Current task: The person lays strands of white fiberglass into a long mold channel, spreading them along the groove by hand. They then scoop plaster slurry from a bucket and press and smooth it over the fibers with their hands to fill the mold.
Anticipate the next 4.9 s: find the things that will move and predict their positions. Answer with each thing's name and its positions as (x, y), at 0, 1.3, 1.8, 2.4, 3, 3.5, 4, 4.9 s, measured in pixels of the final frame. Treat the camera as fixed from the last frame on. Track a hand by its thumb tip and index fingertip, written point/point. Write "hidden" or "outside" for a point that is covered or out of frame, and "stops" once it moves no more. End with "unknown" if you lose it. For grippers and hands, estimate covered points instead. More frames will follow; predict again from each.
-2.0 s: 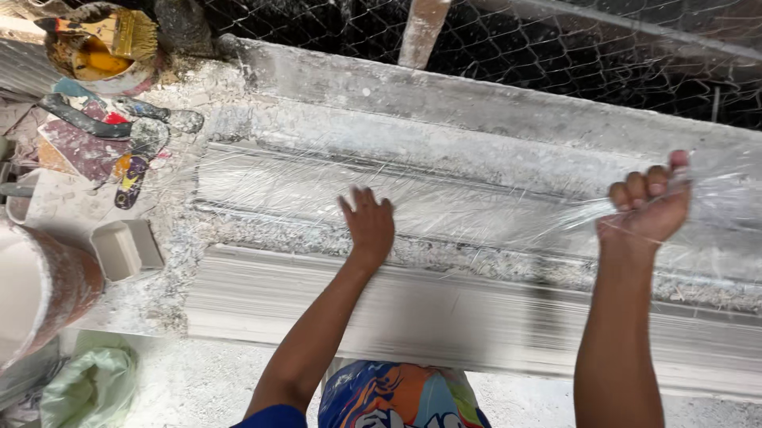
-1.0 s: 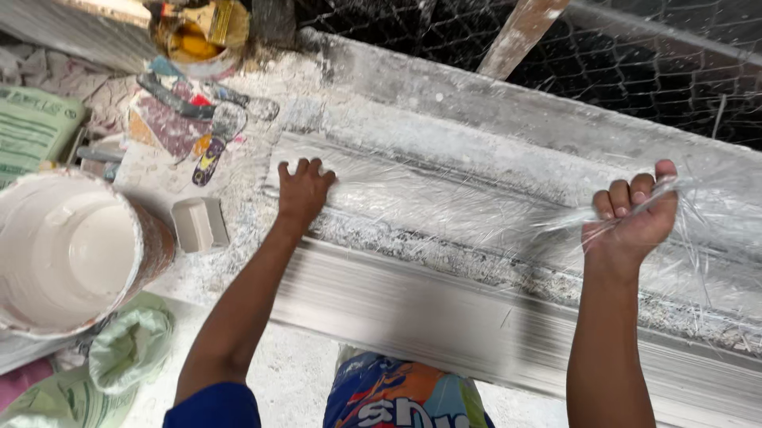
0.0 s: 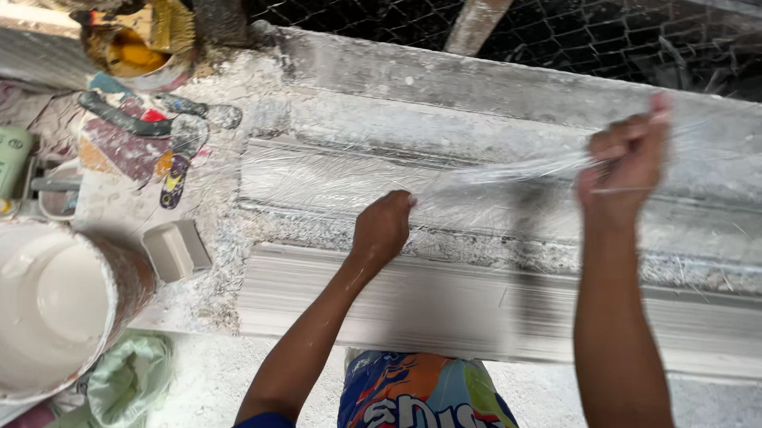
bundle of white fiberglass strands: (571, 163) outside outside outside outside outside (404, 147) (404, 147)
small rectangular plastic scoop: (176, 250) (176, 250) (176, 250) (176, 250) (176, 250) (176, 250) (176, 250) (215, 247)
left hand: (406, 200)/(406, 203) (734, 221)/(735, 204) (684, 242)/(676, 214) outside/(760, 226) outside (585, 222)/(581, 212) (398, 269)/(360, 265) (202, 273)/(210, 263)
right hand: (668, 112)/(649, 99) outside outside outside outside outside (623, 171)/(609, 148) (335, 200)/(328, 195)

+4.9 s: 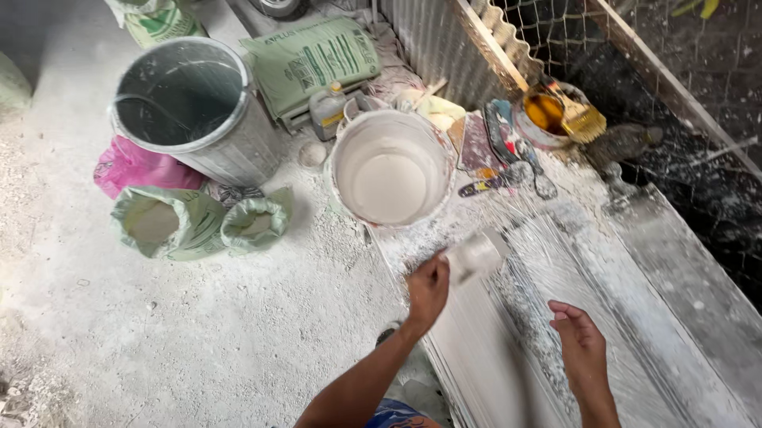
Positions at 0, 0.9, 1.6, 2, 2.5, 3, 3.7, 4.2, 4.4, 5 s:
small rectangular plastic scoop: (475, 256) (399, 164) (387, 199) (404, 182) (504, 176) (551, 231) (540, 230) (581, 279) (620, 334) outside
left hand: (444, 256)/(448, 256) (390, 160)/(378, 148) (383, 213)/(381, 187) (380, 191)/(385, 181) (456, 183)/(470, 167) (517, 220)/(518, 210) (519, 217)/(519, 204) (546, 261)/(558, 247) (581, 302)/(593, 287) outside
right hand: (559, 315)/(553, 306) (503, 297)/(493, 291) (498, 297)/(490, 292) (520, 303)/(512, 297) (572, 341)/(566, 333) outside outside outside outside outside

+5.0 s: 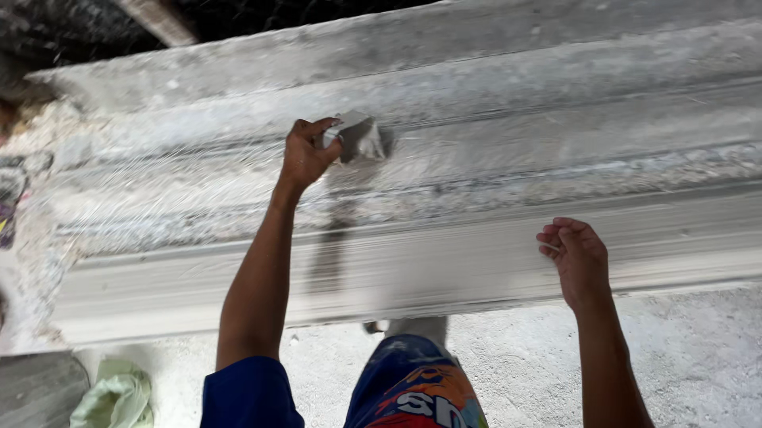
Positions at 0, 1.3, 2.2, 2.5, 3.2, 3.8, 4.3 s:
small rectangular plastic scoop: (357, 138) outside outside outside (583, 129) (228, 181) (14, 251)
left hand: (339, 140)/(335, 120) outside outside outside (571, 145)/(551, 123) (272, 174)/(243, 158) (46, 263)/(54, 274)
right hand: (565, 229)/(558, 223) outside outside outside (645, 152)/(630, 152) (350, 155)/(344, 154) (172, 205)/(153, 183)

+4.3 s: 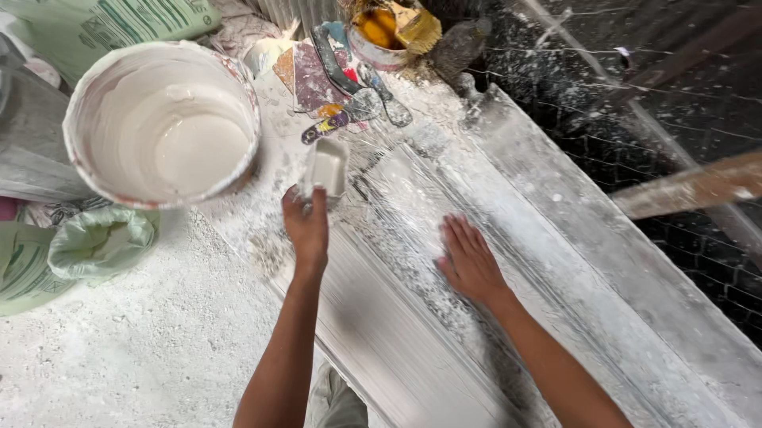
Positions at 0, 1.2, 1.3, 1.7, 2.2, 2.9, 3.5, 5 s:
small rectangular plastic scoop: (326, 169) (280, 171) stops
left hand: (317, 188)/(295, 186) (374, 222)/(356, 200) (375, 225)/(357, 201) (416, 278)/(403, 251) outside outside outside outside
right hand: (440, 255)/(444, 222) (386, 191)/(391, 158) (393, 199)/(396, 167) (476, 289)/(473, 253) outside/(612, 392) outside outside outside

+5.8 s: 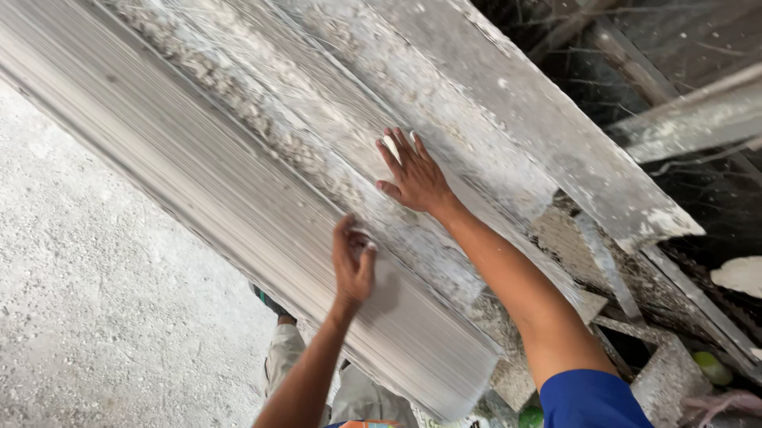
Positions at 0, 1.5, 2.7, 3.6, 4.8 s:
left hand: (371, 246)/(353, 216) outside outside outside outside
right hand: (376, 184)/(379, 139) outside outside outside outside

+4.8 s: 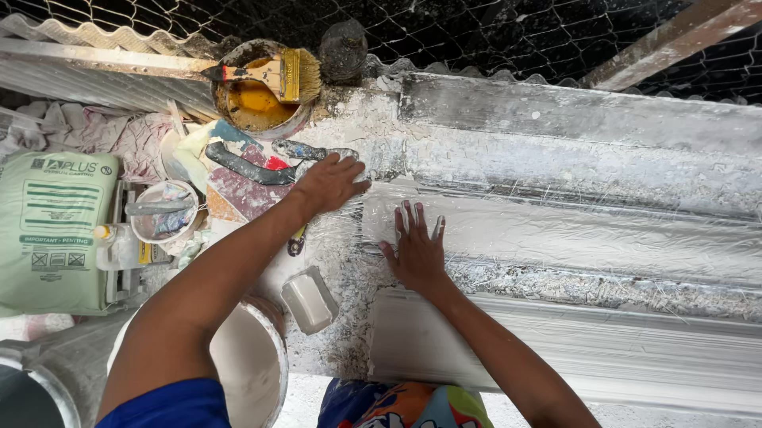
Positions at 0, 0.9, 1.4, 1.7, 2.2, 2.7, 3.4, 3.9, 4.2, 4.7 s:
left hand: (347, 193)/(361, 190) (568, 219)/(604, 208) (722, 227)/outside outside outside outside outside outside outside outside
right hand: (382, 243)/(400, 209) (598, 242)/(632, 229) outside outside outside outside outside outside outside outside

